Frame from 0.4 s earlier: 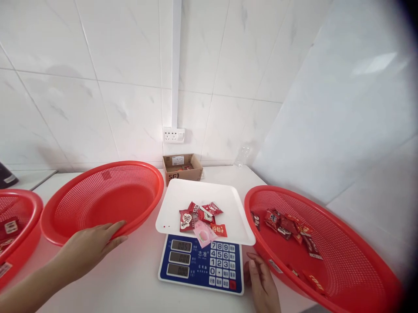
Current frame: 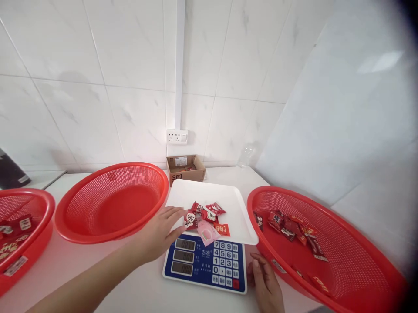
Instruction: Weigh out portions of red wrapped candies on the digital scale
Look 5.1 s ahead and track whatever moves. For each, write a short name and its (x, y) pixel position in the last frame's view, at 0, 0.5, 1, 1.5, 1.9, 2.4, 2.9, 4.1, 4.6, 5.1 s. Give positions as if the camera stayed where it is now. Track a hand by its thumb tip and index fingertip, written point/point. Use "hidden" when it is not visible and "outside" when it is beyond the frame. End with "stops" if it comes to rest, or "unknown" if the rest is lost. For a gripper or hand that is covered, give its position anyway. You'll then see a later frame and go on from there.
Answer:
red candy with white heart label: (189, 220) (194, 217) (165, 210) (138, 203) stops
pink wrapped candy: (207, 232) (207, 232) (207, 232) (205, 227) (143, 191) (123, 209) stops
narrow red and white candy: (208, 214) (208, 214) (208, 214) (208, 214) (208, 214) (211, 217) (152, 201) (120, 201) (126, 217) (127, 217)
orange-red candy with gold lettering: (222, 230) (222, 230) (222, 230) (222, 230) (222, 230) (222, 230) (222, 230) (222, 230) (218, 230) (201, 225)
left hand: (181, 226)/(185, 212) (195, 220)/(203, 206) (158, 191)/(167, 181) (200, 239)/(204, 239) (154, 189)/(156, 188) (205, 220)/(210, 219) (150, 204)/(152, 200) (116, 199)/(118, 192) (133, 220)/(132, 210) (139, 235)/(140, 223)

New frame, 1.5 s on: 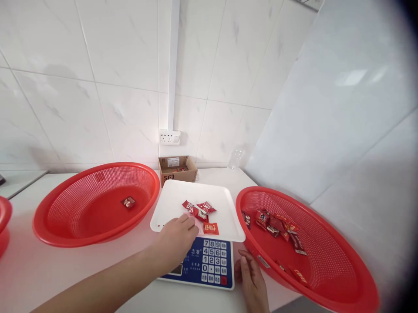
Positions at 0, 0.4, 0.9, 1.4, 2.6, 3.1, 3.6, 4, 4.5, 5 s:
pink wrapped candy: (195, 226) (134, 191) (113, 208) stops
narrow red and white candy: (200, 214) (200, 214) (202, 217) (142, 201) (108, 202) (115, 218) stops
orange-red candy with gold lettering: (210, 228) (210, 228) (210, 228) (210, 228) (210, 228) (210, 228) (196, 224) (95, 227) stops
red candy with white lettering: (206, 208) (206, 208) (206, 208) (206, 208) (206, 208) (206, 208) (206, 208) (206, 208) (209, 206) (173, 206)
left hand: (190, 238)/(195, 238) (144, 188)/(147, 187) (196, 219)/(201, 218) (141, 204)/(143, 200) (104, 199)/(107, 192) (122, 220)/(121, 210) (129, 236)/(130, 224) (128, 240)/(132, 227) (127, 236)/(134, 226) (130, 241)/(135, 228)

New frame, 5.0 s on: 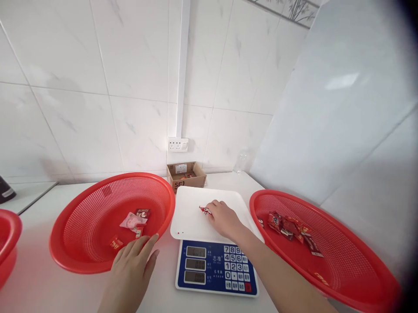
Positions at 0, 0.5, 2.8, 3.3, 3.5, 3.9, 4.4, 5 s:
red candy with white lettering: (192, 212) (150, 213) hidden hidden hidden hidden hidden hidden
dark red candy with white print: (206, 210) (141, 231) hidden hidden hidden hidden hidden hidden
orange-red candy with gold lettering: hidden hidden hidden (203, 239) (203, 234) (201, 221) (199, 226) (198, 224)
dark red square candy packet: hidden hidden hidden (210, 238) (213, 234) (231, 223) (219, 219) (212, 219)
right hand: (209, 212)/(205, 211) (153, 219)/(149, 198) (289, 208)/(287, 205) (219, 243)/(214, 234) (219, 238)/(215, 231) (222, 231)/(219, 215) (224, 221)/(214, 218) (215, 232)/(213, 220)

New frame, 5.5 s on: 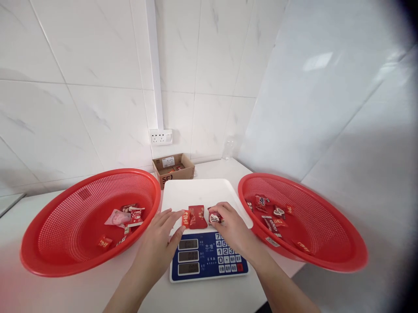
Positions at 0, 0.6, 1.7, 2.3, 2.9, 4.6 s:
orange-red candy with gold lettering: (185, 218) (185, 218) (185, 218) (185, 218) (181, 216) (190, 205)
right hand: (215, 221)/(208, 214) (217, 215)/(209, 208) (211, 207)/(214, 216) (214, 219)/(210, 220) (179, 244)/(172, 226) unknown

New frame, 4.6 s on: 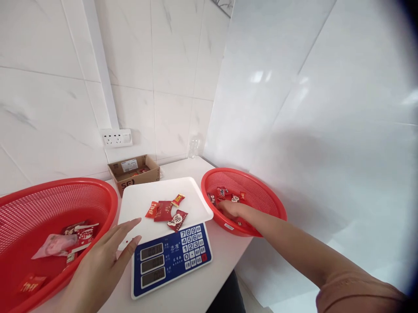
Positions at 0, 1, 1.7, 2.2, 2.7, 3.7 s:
red candy packet with white circles: hidden hidden (136, 237) (158, 223) (154, 230) (154, 230)
small orange-red candy: hidden (151, 216) (174, 223) (175, 217) (186, 214) (169, 212)
handful of red wrapped candies: hidden (138, 223) (128, 224) (99, 221) (86, 226) (79, 235)
left hand: (137, 236)/(140, 220) (140, 227)/(147, 218) (128, 223)/(136, 224) (99, 219)/(108, 216) (88, 228)/(94, 222) (84, 225)/(85, 222)

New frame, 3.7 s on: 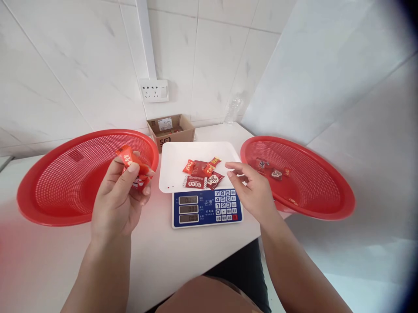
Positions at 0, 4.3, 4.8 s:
handful of red wrapped candies: (135, 169) hidden (291, 185)

